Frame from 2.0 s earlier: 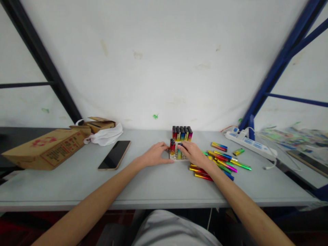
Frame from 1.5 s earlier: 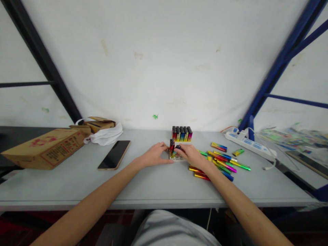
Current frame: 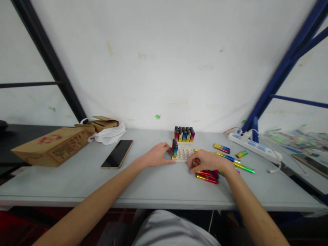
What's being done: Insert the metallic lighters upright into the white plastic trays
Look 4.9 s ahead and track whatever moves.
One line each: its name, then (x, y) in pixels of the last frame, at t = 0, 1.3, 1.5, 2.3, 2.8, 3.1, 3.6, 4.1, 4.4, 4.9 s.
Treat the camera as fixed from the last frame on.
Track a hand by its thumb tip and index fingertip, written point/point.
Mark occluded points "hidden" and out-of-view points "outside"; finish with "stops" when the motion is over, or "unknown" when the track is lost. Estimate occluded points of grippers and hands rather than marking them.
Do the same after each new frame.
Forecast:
red and gold metallic lighter: (202, 172) (190, 147) (190, 138) (194, 142) (197, 145) stops
right hand: (191, 173)/(191, 170) (193, 139)/(194, 146) (194, 138)/(195, 141) unknown

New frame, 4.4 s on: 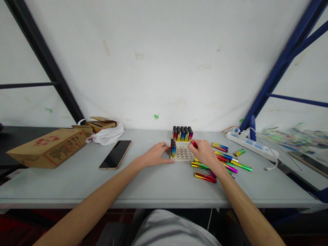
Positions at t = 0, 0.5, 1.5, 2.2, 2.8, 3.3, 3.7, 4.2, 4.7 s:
red and gold metallic lighter: (195, 145) (194, 144) (180, 151) (175, 154) (171, 154) stops
red and gold metallic lighter: (206, 177) (206, 177) (206, 177) (206, 177) (206, 177) (200, 174) (186, 148) (186, 138) (188, 140)
right hand: (190, 144)/(192, 151) (186, 141)/(191, 148) (177, 153)/(178, 156) (174, 156)/(177, 158) (194, 171)/(194, 169) (196, 172)/(196, 171) (187, 144)/(187, 148) (187, 140)/(186, 137) unknown

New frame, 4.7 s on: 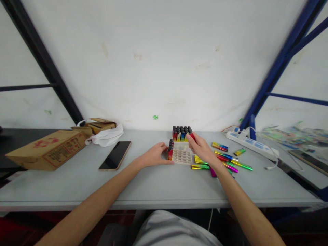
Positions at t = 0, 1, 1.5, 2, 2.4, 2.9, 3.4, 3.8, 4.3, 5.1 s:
red and gold metallic lighter: (187, 140) (191, 144) (190, 145) (191, 145) (189, 142) (182, 146) (178, 146) stops
green and gold metallic lighter: (200, 167) (200, 167) (200, 167) (200, 167) (200, 167) (200, 167) (200, 167) (200, 167) (200, 167) (194, 148)

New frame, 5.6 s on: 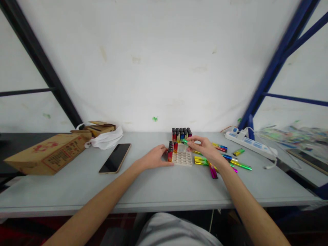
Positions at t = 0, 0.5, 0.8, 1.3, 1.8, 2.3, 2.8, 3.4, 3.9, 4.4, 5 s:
green and gold metallic lighter: (188, 142) (189, 146) (190, 145) (190, 148) (189, 148) (189, 148) (189, 150) (185, 148) (178, 151) (176, 150) (175, 150)
right hand: (187, 143)/(185, 141) (185, 142)/(185, 143) (182, 144)/(189, 151) (184, 150)/(190, 155) (183, 148)/(189, 155) (182, 147)/(188, 154) (184, 151)/(187, 155) (181, 148)/(181, 150) (179, 150)/(182, 154) (179, 151)/(179, 152) (193, 148)/(192, 149)

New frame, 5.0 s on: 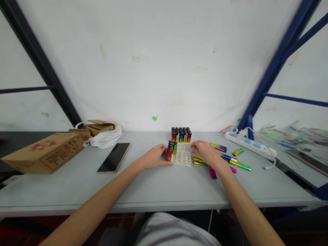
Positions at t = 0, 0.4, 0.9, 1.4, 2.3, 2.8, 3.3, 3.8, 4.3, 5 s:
green and gold metallic lighter: (201, 153) (199, 152) (192, 142) (192, 140) (190, 147) (190, 146) (191, 147) (190, 147) (183, 152) (176, 152)
right hand: (193, 148)/(191, 149) (202, 154)/(198, 151) (192, 142)/(191, 138) (186, 139)/(186, 143) (185, 146)/(189, 153) (183, 144)/(190, 152) (186, 146)/(189, 153) (184, 146)/(186, 152) (179, 148)/(183, 154) (177, 153)/(178, 155)

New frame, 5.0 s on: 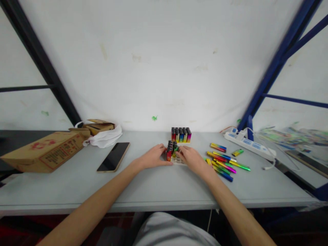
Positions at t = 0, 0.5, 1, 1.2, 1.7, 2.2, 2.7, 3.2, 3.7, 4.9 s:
green and gold metallic lighter: (199, 159) (199, 159) (198, 156) (197, 154) (192, 140) (190, 139) (188, 147) (188, 148) hidden (175, 153)
right hand: (176, 153)/(178, 155) (196, 155)/(195, 155) (198, 159)/(197, 157) (197, 155)/(196, 155) (194, 142)/(190, 136) (187, 141)/(188, 141) (185, 139)/(190, 151) (185, 141)/(190, 152) unknown

